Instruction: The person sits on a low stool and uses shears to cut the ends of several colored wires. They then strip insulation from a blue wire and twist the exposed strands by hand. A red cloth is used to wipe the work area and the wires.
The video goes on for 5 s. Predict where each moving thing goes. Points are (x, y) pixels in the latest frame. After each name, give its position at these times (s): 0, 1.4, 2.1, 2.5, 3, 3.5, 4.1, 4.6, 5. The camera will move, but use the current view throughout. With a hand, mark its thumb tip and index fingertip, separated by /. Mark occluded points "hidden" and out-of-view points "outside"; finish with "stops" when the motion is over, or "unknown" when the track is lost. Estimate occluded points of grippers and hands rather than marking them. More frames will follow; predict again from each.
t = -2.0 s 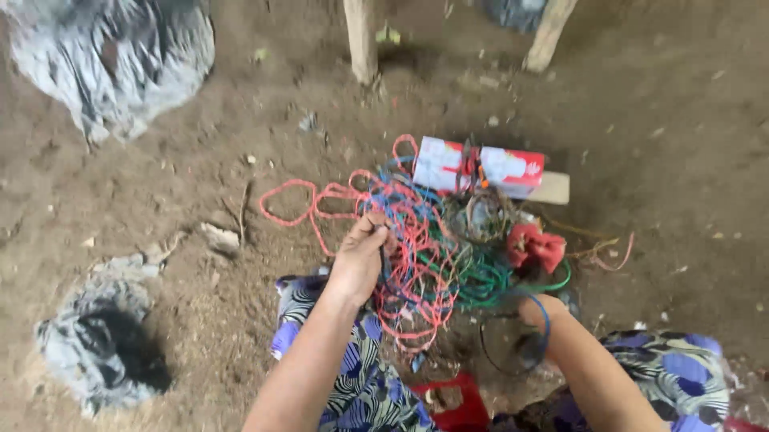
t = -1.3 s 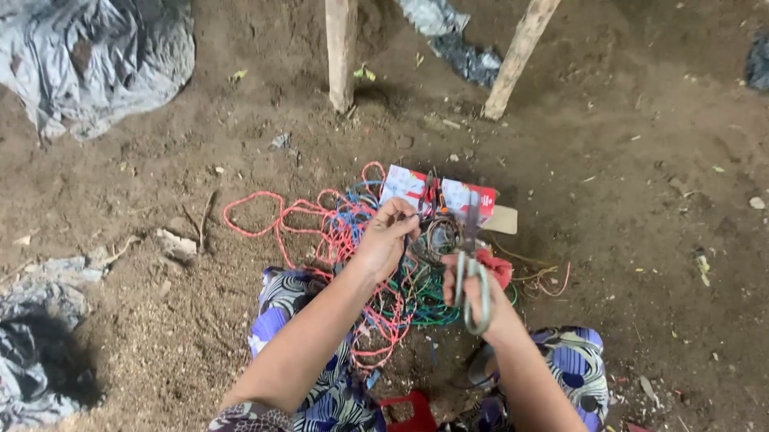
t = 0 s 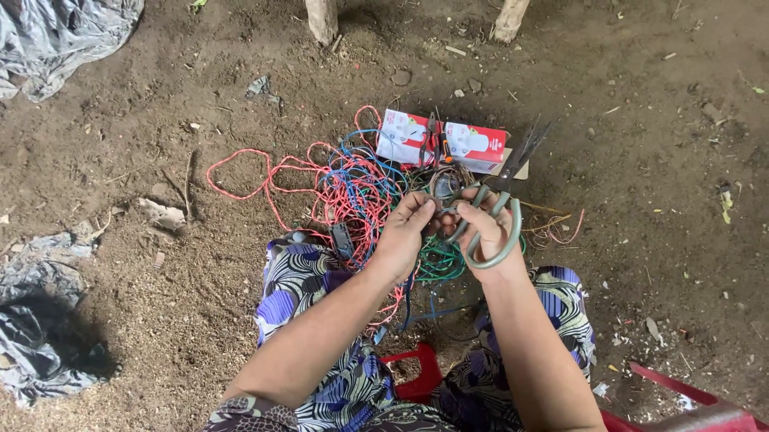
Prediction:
large shears with gray-green handles: (501, 192) (483, 196) (473, 200) (474, 200) (479, 195) (428, 231) (425, 238) (425, 240) (460, 222)
dark blue wire: (437, 214) (436, 213) (421, 217) (427, 221) (428, 219) (384, 191) (406, 204) (406, 203) (399, 204)
left hand: (430, 202)/(435, 211) (420, 201)/(418, 203) (410, 199)/(413, 204) (427, 223)/(423, 215) (419, 214)/(418, 205) (385, 192)/(387, 195) (409, 205)/(403, 203) (406, 203)/(404, 203) (397, 199)/(397, 211)
right hand: (459, 204)/(463, 194) (437, 216)/(450, 203) (430, 220)/(443, 205) (432, 216)/(444, 204) (437, 219)/(451, 203) (418, 231)/(393, 249) (431, 260)/(402, 254) (428, 254)/(408, 264) (443, 237)/(428, 237)

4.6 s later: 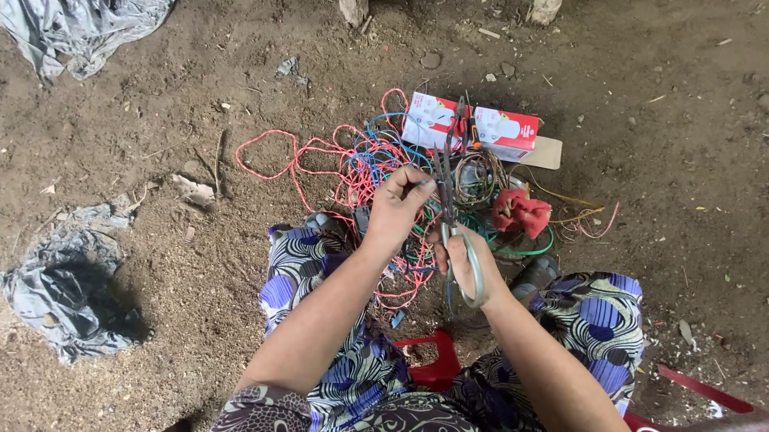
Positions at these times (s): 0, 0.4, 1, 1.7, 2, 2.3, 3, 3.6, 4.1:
large shears with gray-green handles: (448, 221) (486, 203) (534, 187) (500, 190) (506, 188) (517, 177) (486, 207) (486, 193) (492, 191)
dark blue wire: (430, 182) (423, 183) (461, 206) (449, 210) (459, 213) (458, 207) (447, 223) (435, 211) (442, 219)
left hand: (430, 182)/(428, 183) (422, 178)/(421, 190) (450, 209)/(448, 212) (451, 222)/(450, 216) (456, 223)/(456, 220) (451, 217)/(455, 219) (442, 226)/(441, 231) (422, 209)/(424, 218) (439, 226)/(440, 215)
right hand: (452, 235)/(430, 245) (468, 218)/(452, 218) (476, 204)/(496, 191) (457, 215)/(476, 195) (464, 212)/(482, 190) (473, 203)/(493, 184) (456, 216)/(467, 196) (442, 217)/(455, 201) (453, 215)/(467, 200)

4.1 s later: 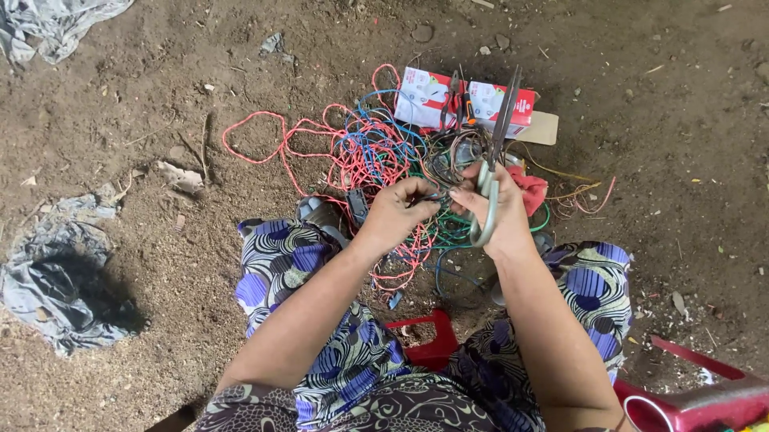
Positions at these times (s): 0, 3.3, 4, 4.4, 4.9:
large shears with gray-green handles: (491, 166) (444, 186) (442, 251) (456, 250) (456, 253)
dark blue wire: (440, 197) hidden (420, 190) (439, 196) (445, 196)
left hand: (437, 204)/(437, 193) (436, 201)/(438, 207) (415, 194)/(418, 200) (436, 202)/(438, 211) (444, 204)/(447, 211)
right hand: (451, 192)/(465, 176) (442, 230)/(445, 204) (432, 253)/(442, 266) (435, 273)/(459, 271) (466, 261)/(439, 284)

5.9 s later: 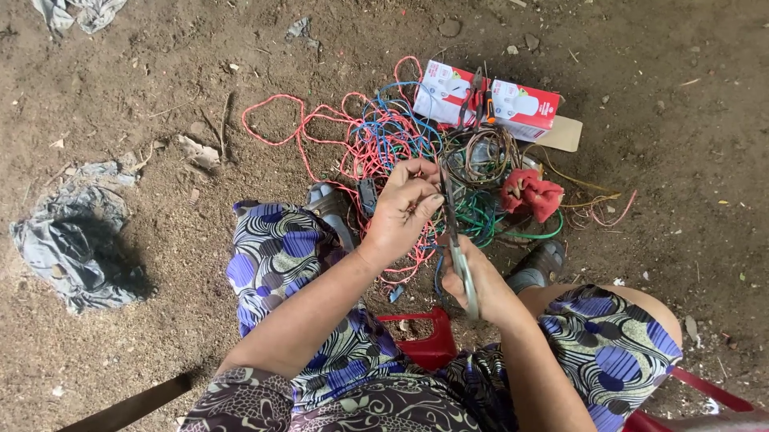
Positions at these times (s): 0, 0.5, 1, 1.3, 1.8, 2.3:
large shears with gray-green handles: (454, 240) (454, 240) (501, 216) (534, 225) (526, 212) (528, 204)
dark blue wire: (440, 184) (437, 183) (442, 186) (459, 203) (464, 225) (457, 223)
left hand: (440, 193)/(435, 202) (438, 192)/(436, 201) (430, 195)/(433, 191) (446, 211)/(452, 198) (452, 232)/(456, 221) (447, 226)/(450, 218)
right hand: (441, 289)/(441, 268) (436, 263)/(442, 264) (469, 240)/(467, 229) (459, 229)/(493, 219) (473, 217)/(493, 215) (474, 213)/(493, 205)

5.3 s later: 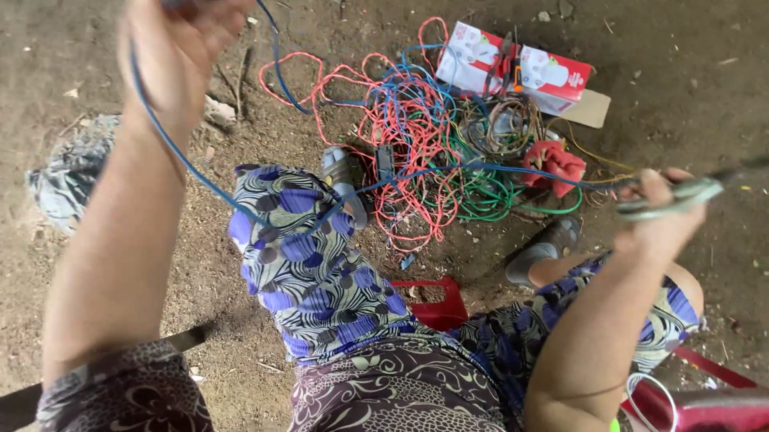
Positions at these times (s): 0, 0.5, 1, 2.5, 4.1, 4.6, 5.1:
large shears with gray-green handles: (703, 187) (657, 168) (601, 176) (460, 167) hidden (459, 197) (459, 197)
dark blue wire: (342, 202) (342, 150) (317, 186) (274, 107) (278, 46) (254, 35) (240, 171)
bright blue wire: (402, 86) (402, 86) (402, 86) hidden (404, 72) (406, 63) (501, 120)
right hand: (646, 173)/(671, 176) (605, 168)/(624, 169) (593, 177)/(588, 169) (438, 165)/(444, 162) (374, 107)/(368, 82) (416, 32)/(417, 31) (505, 77)/(514, 71)

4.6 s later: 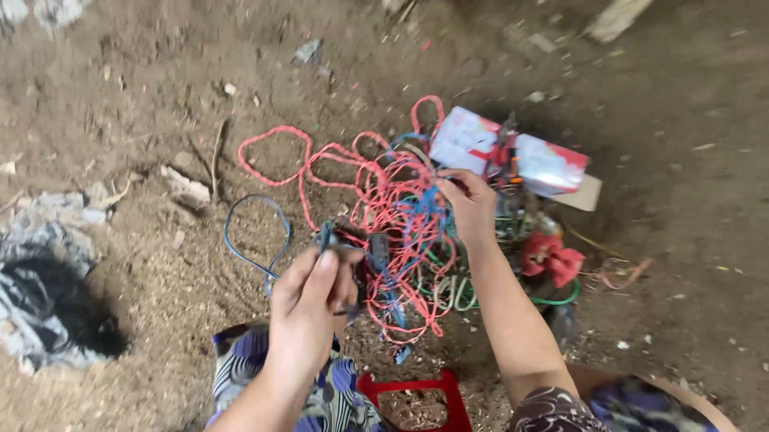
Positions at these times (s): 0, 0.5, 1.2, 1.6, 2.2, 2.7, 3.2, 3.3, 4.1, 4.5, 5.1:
dark blue wire: (270, 274) outside outside (338, 397) outside outside (325, 409) (324, 413) outside (328, 427) (324, 424)
bright blue wire: (423, 202) outside (616, 388) (602, 357) (597, 382) (581, 380) (572, 360) (570, 358) (586, 375) (573, 385) (584, 382)
left hand: (332, 259)/(355, 268) (500, 365)/(519, 356) (612, 394)/(606, 377) (597, 357)/(590, 345) (630, 399)/(619, 369) (595, 364)/(586, 364) (566, 336)/(562, 341) (560, 335)/(556, 340) (564, 375)/(595, 357) (559, 357)/(566, 349) (567, 368)/(574, 367)
right hand: (438, 181)/(439, 178) (619, 415)/(639, 427) (625, 396)/(630, 394) (622, 357)/(623, 360) (608, 375)/(610, 371) (609, 370)/(600, 368) (618, 371)/(606, 360) (611, 374)/(607, 356) (620, 384)/(616, 384) (601, 408)/(593, 405) (617, 400)/(620, 402)

